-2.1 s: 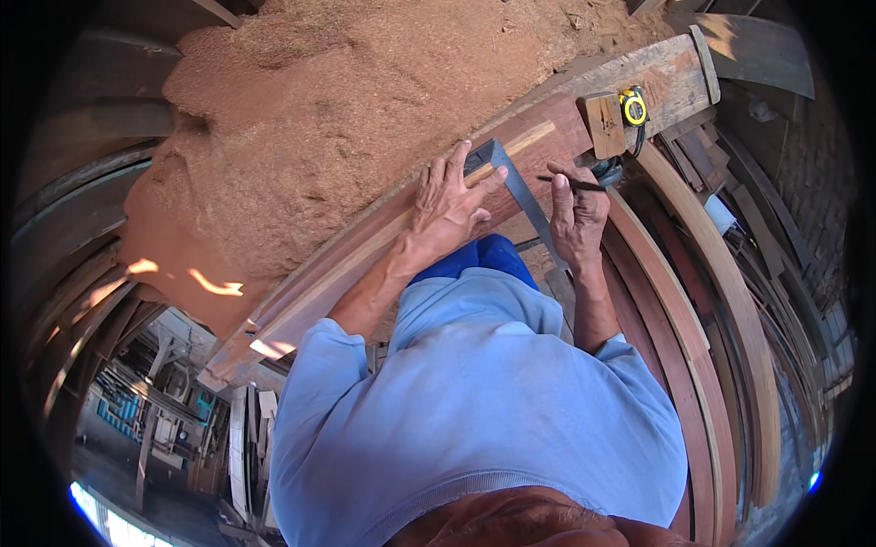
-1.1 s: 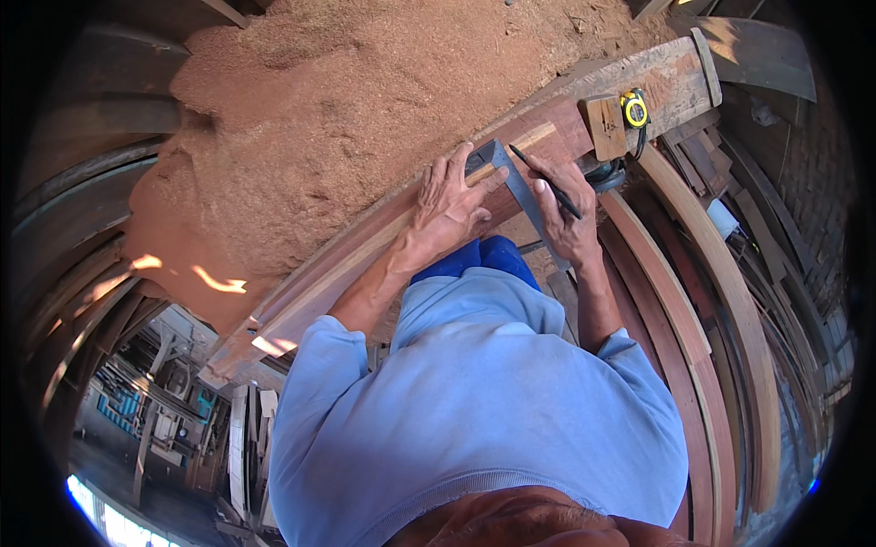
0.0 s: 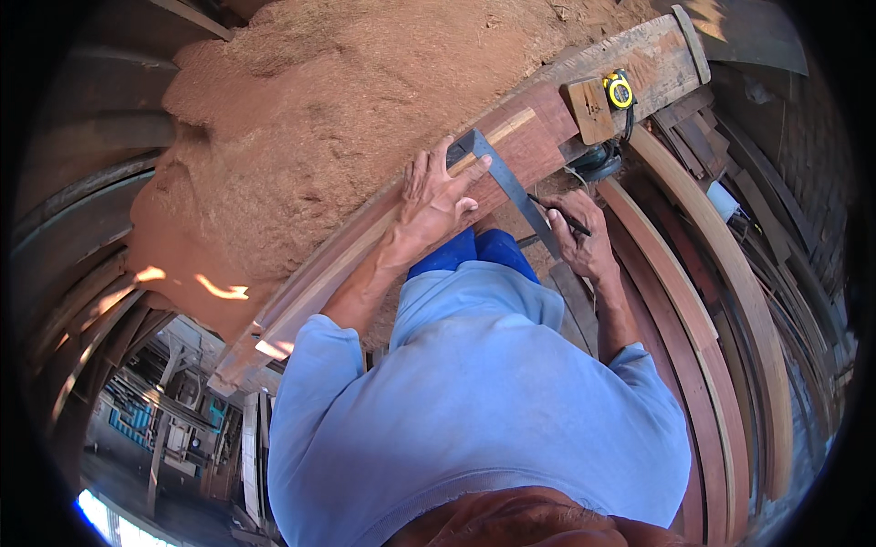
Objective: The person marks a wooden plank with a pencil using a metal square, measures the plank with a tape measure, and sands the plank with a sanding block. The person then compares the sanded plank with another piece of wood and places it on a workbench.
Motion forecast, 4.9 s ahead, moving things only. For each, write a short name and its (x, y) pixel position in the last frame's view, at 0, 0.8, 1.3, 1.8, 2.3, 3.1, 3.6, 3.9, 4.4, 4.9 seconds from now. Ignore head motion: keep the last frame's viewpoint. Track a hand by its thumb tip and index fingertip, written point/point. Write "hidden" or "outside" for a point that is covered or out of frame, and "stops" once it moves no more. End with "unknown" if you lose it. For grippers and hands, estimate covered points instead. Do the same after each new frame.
metal try square: (504, 175) (487, 161) (487, 160) (487, 160) (500, 178) (500, 179) (463, 177) (461, 169) (468, 145) (468, 145)
black pencil: (560, 215) (496, 176) (495, 172) (491, 171) (548, 160) (562, 209) (537, 234) (518, 197) (520, 184) (522, 185)
left hand: (469, 204)/(491, 164) (466, 209)/(489, 170) (467, 209)/(486, 169) (468, 207)/(484, 172) (468, 208)/(487, 168) (468, 198)/(481, 155) (471, 232)/(465, 202) (503, 249)/(492, 206) (484, 218)/(496, 177) (487, 218)/(500, 180)
right hand: (552, 212)/(545, 206) (496, 183)/(495, 159) (497, 182)/(497, 160) (496, 182)/(496, 160) (531, 161)/(526, 148) (551, 206)/(547, 204) (508, 245)/(512, 222) (503, 214)/(502, 212) (497, 195)/(496, 195) (500, 196)/(499, 195)

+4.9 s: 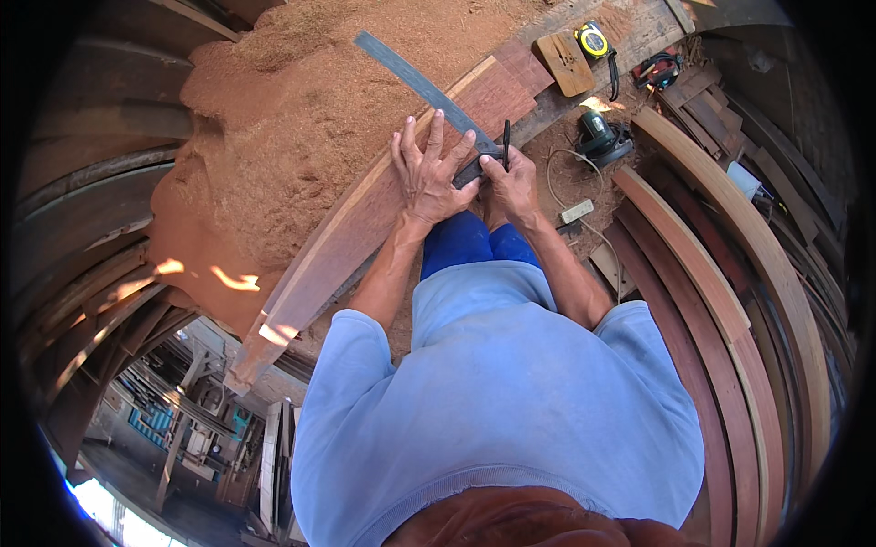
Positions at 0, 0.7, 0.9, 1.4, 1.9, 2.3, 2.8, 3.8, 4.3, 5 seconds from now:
black pencil: (506, 145) (507, 144) (506, 144) (533, 131) (535, 132) (531, 127) (520, 118) (541, 99) (534, 125) (534, 145)
right hand: (484, 158)/(484, 159) (483, 158)/(483, 158) (484, 157)/(483, 157) (516, 139)/(518, 137) (520, 127)/(512, 125) (516, 123)/(509, 121) (504, 115)/(497, 110) (520, 95)/(517, 98) (515, 121)/(507, 112) (521, 145)/(517, 139)

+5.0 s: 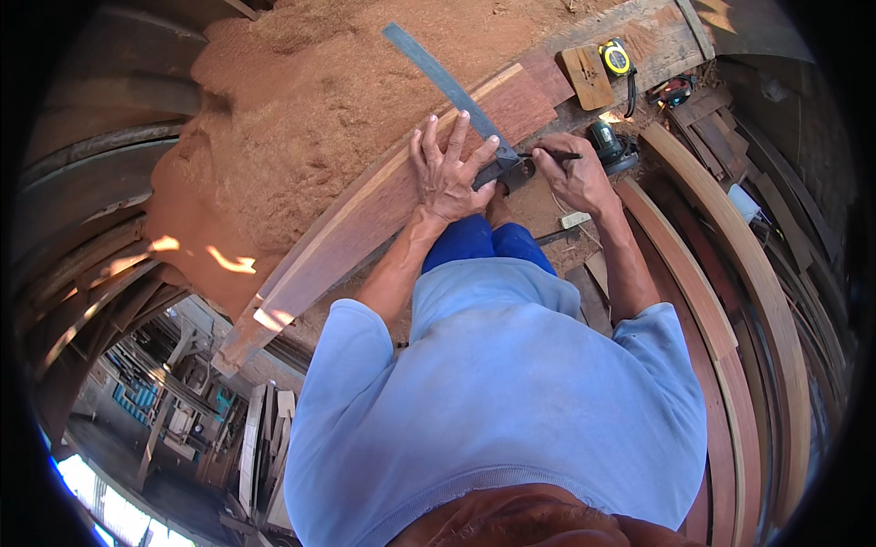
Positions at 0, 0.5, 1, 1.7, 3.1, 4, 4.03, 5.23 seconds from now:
black pencil: (550, 155) (535, 140) (537, 139) (534, 137) (529, 152) (559, 134) (553, 133) (548, 157)
right hand: (537, 153)/(534, 147) (518, 137)/(512, 125) (519, 136)/(514, 131) (515, 136)/(509, 128) (516, 148)/(511, 154) (543, 128)/(539, 116) (538, 128)/(534, 114) (537, 157)/(529, 143)

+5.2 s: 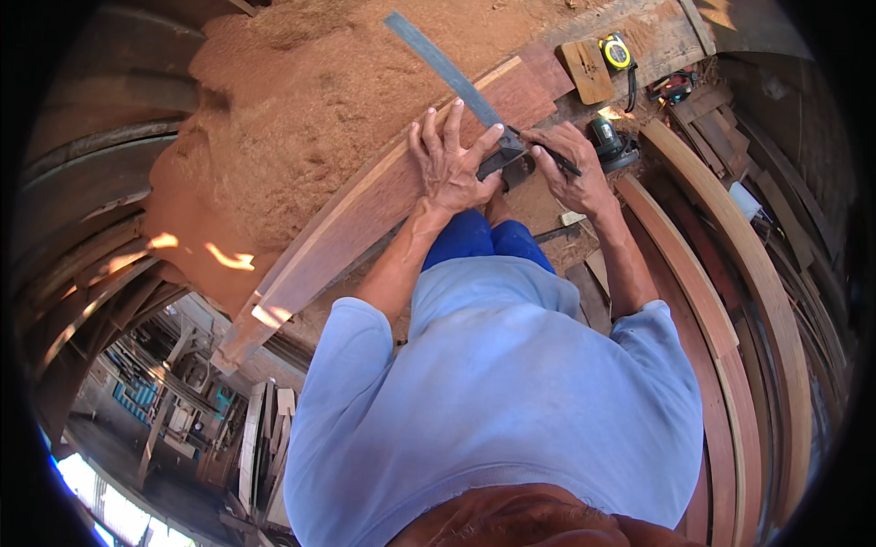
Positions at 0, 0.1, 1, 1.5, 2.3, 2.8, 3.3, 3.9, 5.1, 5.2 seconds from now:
metal try square: (471, 97) (472, 99) (471, 98) (470, 97) (565, 97) (674, 113) (710, 144) (661, 154) (493, 112) (507, 121)
black pencil: (547, 150) (554, 161) (555, 147) (541, 135) (580, 158) (684, 175) (707, 208) (685, 172) (510, 125) (534, 133)
long reddish wooden plank: (378, 201) (378, 201) (378, 201) (378, 201) (378, 201) (374, 195) (385, 195) (369, 186) (392, 188) (392, 188)
left hand: (492, 174)/(501, 133) (492, 174)/(500, 133) (493, 174)/(502, 134) (492, 174)/(502, 132) (469, 179)/(424, 117) (384, 227)/(353, 171) (383, 241)/(369, 168) (361, 213)/(349, 174) (450, 131)/(461, 101) (454, 130)/(467, 100)
right hand: (536, 150)/(528, 136) (543, 158)/(534, 144) (538, 142)/(530, 132) (524, 132)/(518, 121) (583, 140)/(569, 151) (671, 160)/(650, 167) (702, 194)/(684, 183) (673, 158)/(669, 157) (506, 139)/(497, 136) (520, 139)/(518, 133)

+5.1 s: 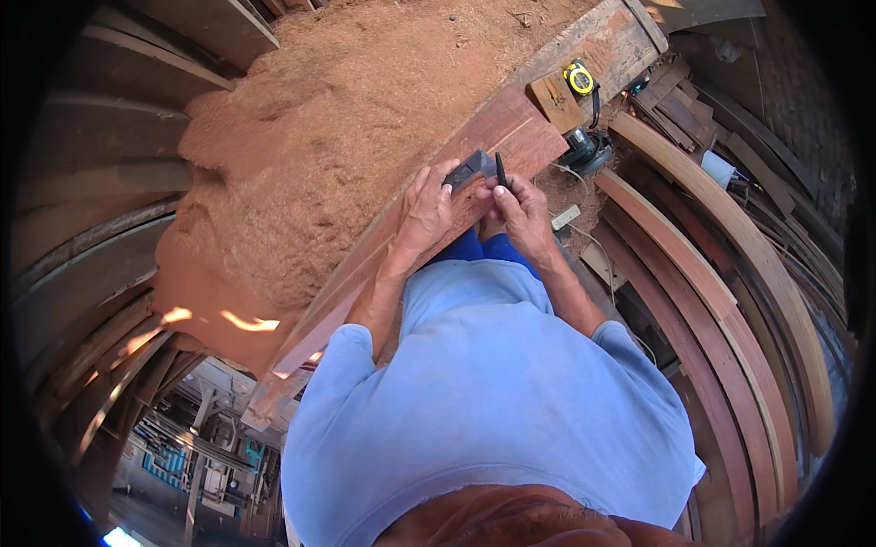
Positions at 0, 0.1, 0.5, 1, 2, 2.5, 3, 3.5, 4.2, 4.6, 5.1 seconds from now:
metal try square: (485, 165) (498, 172) (508, 167) (510, 166) (521, 178) (524, 181) (523, 184) (521, 191) (505, 170) stops
black pencil: (501, 175) (523, 179) (522, 185) (522, 183) (547, 181) (554, 182) (549, 184) (560, 179) (518, 186) (513, 185) (510, 187)
left hand: (451, 189)/(456, 161) (453, 187)/(461, 159) (489, 217)/(509, 179) (488, 216)/(511, 176) (488, 214)/(512, 175) (489, 212)/(512, 174) (487, 211)/(510, 174) (486, 218)/(505, 179) (482, 220)/(500, 183) (481, 220)/(504, 180) (483, 217)/(510, 175)
right hand: (500, 189)/(491, 186) (512, 186)/(509, 180) (521, 195)/(524, 175) (521, 190)/(524, 172) (541, 181)/(543, 172) (552, 186)/(548, 178) (550, 187)/(544, 174) (548, 186)/(554, 190) (517, 195)/(520, 177) stops

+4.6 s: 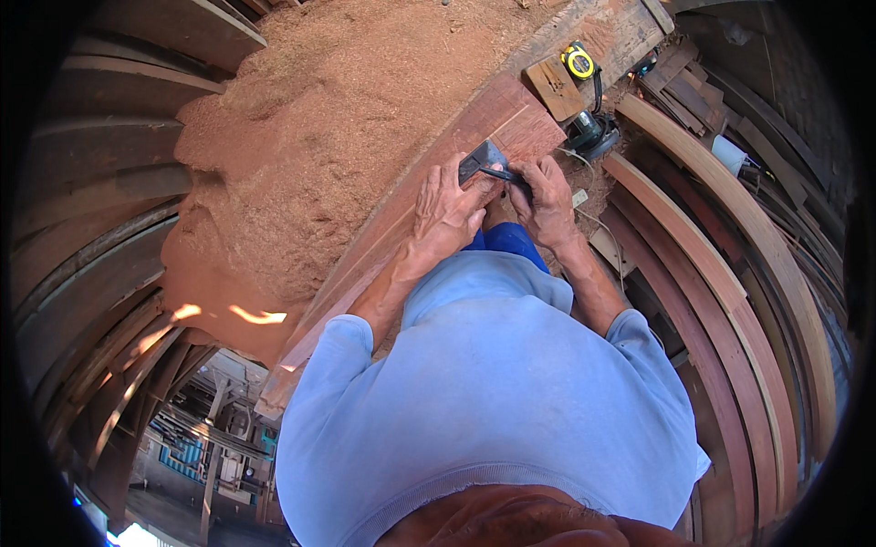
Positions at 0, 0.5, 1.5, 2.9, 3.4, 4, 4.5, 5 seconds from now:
metal try square: (498, 161) (499, 162) (515, 180) (632, 90) (612, 55) (623, 34) stops
black pencil: (508, 178) (506, 180) (552, 189) (648, 130) (627, 57) (602, 22) stops
long reddish wooden plank: (401, 237) (401, 237) (401, 237) (426, 213) (418, 226) (419, 235) (413, 234) (402, 239)
left hand: (477, 214)/(499, 173) (478, 211)/(504, 168) (478, 210)/(500, 170) (479, 200)/(442, 146) (467, 210)/(452, 174) (468, 206)/(452, 170) stops
right hand: (514, 187)/(513, 168) (515, 189)/(513, 169) (544, 187)/(539, 175) (628, 115)/(614, 126) (623, 58)/(629, 62) (604, 38)/(606, 22) (564, 65)/(569, 33) (569, 66)/(558, 36)

